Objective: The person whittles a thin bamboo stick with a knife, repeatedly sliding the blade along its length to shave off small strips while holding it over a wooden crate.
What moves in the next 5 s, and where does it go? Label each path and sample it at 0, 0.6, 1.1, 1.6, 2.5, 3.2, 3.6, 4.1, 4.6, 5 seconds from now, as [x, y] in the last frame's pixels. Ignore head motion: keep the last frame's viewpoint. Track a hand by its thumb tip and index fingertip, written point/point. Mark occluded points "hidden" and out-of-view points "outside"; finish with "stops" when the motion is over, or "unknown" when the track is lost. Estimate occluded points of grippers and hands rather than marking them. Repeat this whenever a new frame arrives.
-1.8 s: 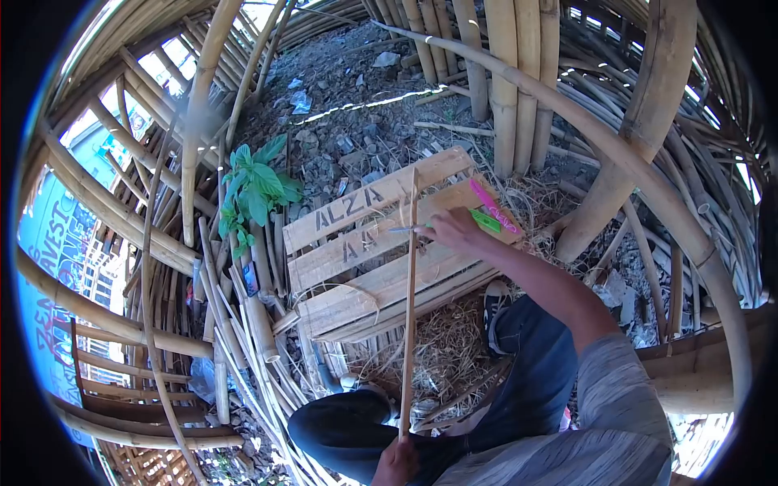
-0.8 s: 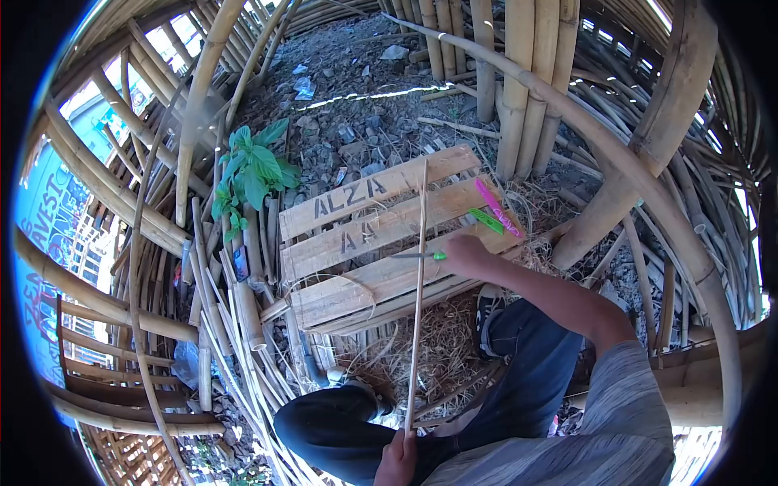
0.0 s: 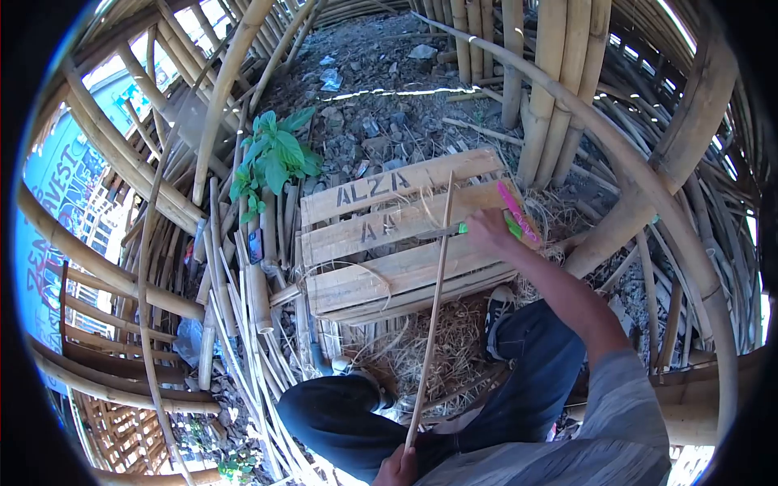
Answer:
thin bamboo stick: [434, 313] [428, 309] [428, 310] [429, 292] [431, 293] [428, 290] [431, 295] [429, 294] [437, 298] [437, 299]
green-handled knife: [455, 230] [446, 228] [448, 230] [448, 228] [442, 270] [445, 223] [436, 263] [444, 255] [440, 220] [441, 205]
left hand: [412, 447]/[418, 446] [410, 437]/[417, 437] [417, 305]/[428, 315] [425, 297]/[436, 307] [430, 299]/[438, 311] [428, 293]/[435, 307] [430, 306]/[434, 320] [427, 300]/[434, 313] [436, 305]/[439, 317] [437, 305]/[439, 317]
right hand: [473, 231]/[475, 229] [458, 232]/[466, 229] [455, 236]/[465, 233] [455, 236]/[464, 231] [458, 259]/[465, 256] [460, 229]/[466, 229] [454, 260]/[461, 260] [455, 261]/[467, 257] [435, 235]/[446, 226] [439, 212]/[448, 203]

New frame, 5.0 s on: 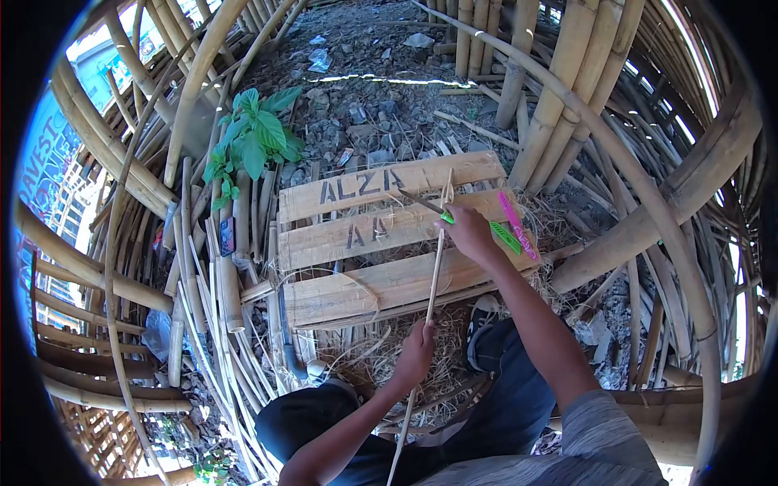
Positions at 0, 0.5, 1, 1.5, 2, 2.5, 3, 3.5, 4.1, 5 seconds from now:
thin bamboo stick: [429, 316] [431, 317] [431, 317] [428, 310] [405, 295] [404, 304] [417, 319] [415, 332] [408, 321] [401, 299]
green-handled knife: [440, 213] [444, 206] [531, 187] [524, 202] [433, 242] [420, 265] [440, 240] [448, 250] [440, 251] [442, 230]
left hand: [429, 323]/[430, 335] [430, 323]/[431, 338] [431, 330]/[431, 340] [425, 324]/[429, 338] [405, 305]/[410, 320] [408, 320]/[406, 333] [414, 333]/[414, 347] [413, 343]/[409, 359] [403, 329]/[406, 347] [407, 322]/[394, 332]
right hand: [437, 221]/[447, 211] [441, 215]/[449, 209] [521, 190]/[522, 194] [516, 200]/[524, 204] [433, 251]/[444, 242] [423, 275]/[438, 269] [440, 252]/[458, 247] [448, 255]/[466, 247] [440, 261]/[459, 257] [441, 241]/[456, 251]

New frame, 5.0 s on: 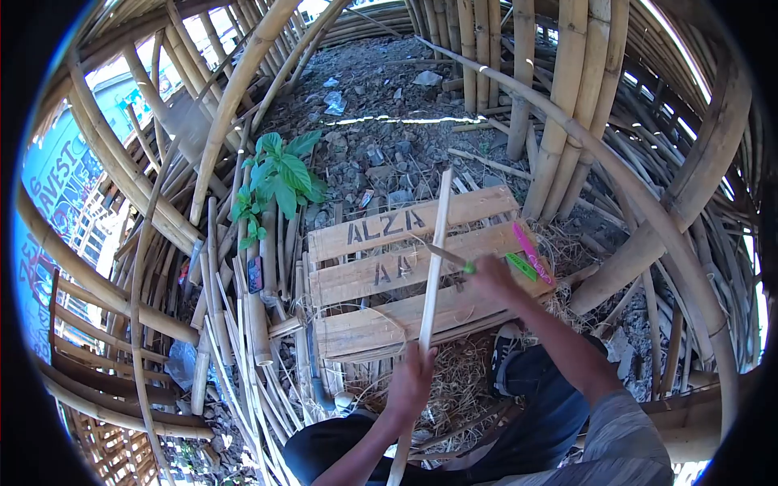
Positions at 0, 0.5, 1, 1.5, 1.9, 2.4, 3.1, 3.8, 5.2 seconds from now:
thin bamboo stick: [427, 328] [426, 331] [421, 333] [424, 331] [433, 345] [421, 338] [432, 337] [443, 336] [432, 328]
green-handled knife: [462, 264] [442, 292] [444, 298] [442, 308] [452, 273] [438, 304] [449, 283] [484, 242] [460, 262]
left hand: [433, 348]/[422, 358] [434, 355]/[423, 362] [425, 350]/[417, 362] [430, 354]/[417, 361] [437, 360]/[424, 367] [426, 352]/[418, 364] [432, 359]/[422, 372] [443, 360]/[431, 371] [432, 358]/[417, 366]
right hand: [462, 274]/[476, 282] [456, 288]/[469, 289] [453, 296]/[469, 297] [450, 313]/[460, 312] [460, 285]/[470, 292] [451, 312]/[463, 311] [463, 289]/[473, 290] [491, 251]/[498, 251] [466, 266]/[476, 271]

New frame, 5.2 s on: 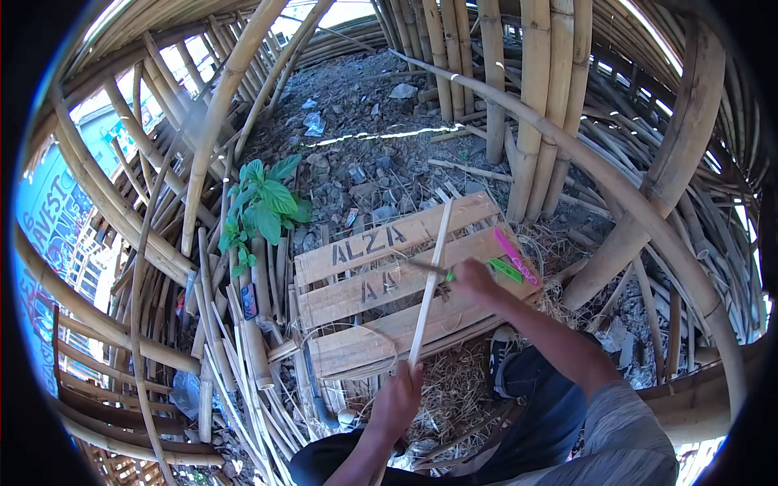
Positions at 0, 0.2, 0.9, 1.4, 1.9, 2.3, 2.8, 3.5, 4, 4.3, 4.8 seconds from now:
thin bamboo stick: [418, 340] [436, 355] [434, 349] [431, 339] [406, 333] [426, 338] [439, 337] [415, 326] [428, 322] [426, 325] [437, 347]
green-handled knife: [442, 272] [481, 237] [469, 253] [531, 222] [438, 277] [465, 227] [501, 213] [465, 250] [455, 256] [464, 239] [450, 266]
left hand: [420, 369]/[407, 377] [430, 386]/[417, 393] [432, 377]/[422, 387] [431, 369]/[420, 381] [413, 361]/[398, 370] [424, 369]/[417, 383] [434, 375]/[424, 387] [414, 360]/[411, 374] [418, 364]/[419, 381] [417, 363]/[420, 380] [433, 366]/[429, 382]
right hand: [448, 276]/[460, 280] [481, 247]/[488, 250] [479, 256]/[487, 258] [531, 230]/[540, 231] [443, 289]/[457, 285] [463, 246]/[472, 251] [498, 219]/[507, 224] [465, 263]/[476, 264] [464, 267]/[472, 268] [470, 252]/[478, 253] [454, 274]/[463, 262]

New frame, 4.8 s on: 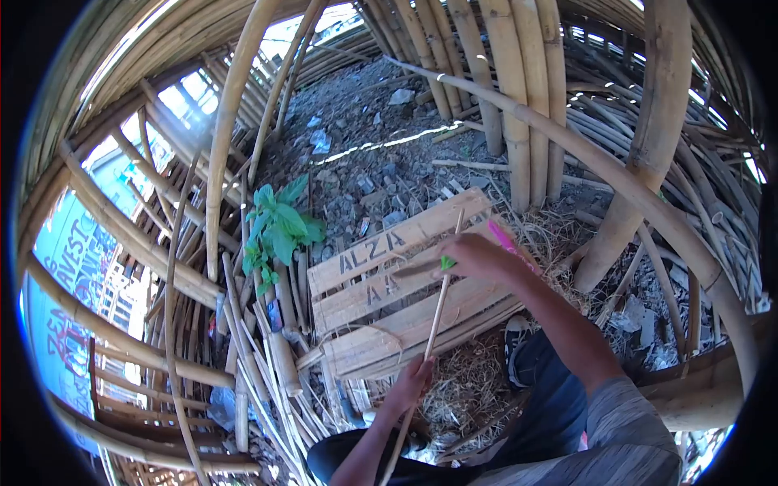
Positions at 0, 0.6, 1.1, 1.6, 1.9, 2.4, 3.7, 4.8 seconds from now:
thin bamboo stick: [432, 340] [414, 326] [270, 243] [413, 238] [437, 291] [434, 305] [404, 285] [400, 280]
green-handled knife: [438, 264] [430, 280] [452, 267] [451, 371] [458, 350] [491, 313] [439, 298] [445, 340]
left hand: [430, 358]/[429, 373] [404, 357]/[382, 337] [462, 378]/[450, 366] [474, 443]/[449, 434] [463, 451]/[456, 448] [453, 425]/[465, 428] [418, 365]/[434, 375] [421, 360]/[430, 377]
right hand: [442, 270]/[451, 259] [438, 303]/[435, 291] [432, 290]/[430, 287] [443, 349]/[431, 348] [456, 319]/[443, 328] [481, 301]/[463, 307] [430, 312]/[432, 319] [445, 349]/[457, 353]

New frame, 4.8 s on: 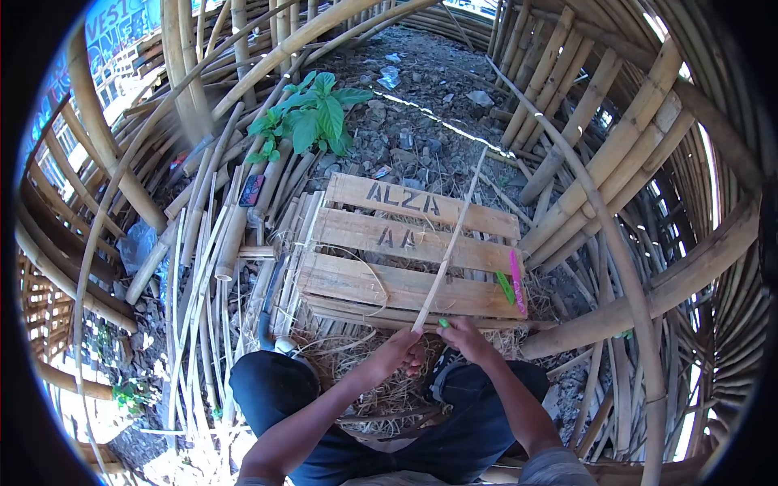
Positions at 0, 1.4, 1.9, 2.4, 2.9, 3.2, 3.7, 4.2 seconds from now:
green-handled knife: [441, 322] [434, 321] [458, 293] [420, 306] [425, 303] [426, 303] [419, 310] [430, 298]
left hand: [420, 329]/[417, 349] [413, 340]/[410, 359] [414, 349]/[408, 368] [399, 319]/[414, 338] [400, 311]/[410, 335] [399, 310]/[410, 334] [407, 320]/[407, 342] [413, 342]/[404, 343]
right hand: [438, 330]/[442, 340] [431, 326]/[438, 328] [455, 295]/[461, 302] [419, 314]/[421, 315] [424, 309]/[427, 314] [424, 308]/[427, 315] [419, 316]/[432, 322] [427, 301]/[440, 304]

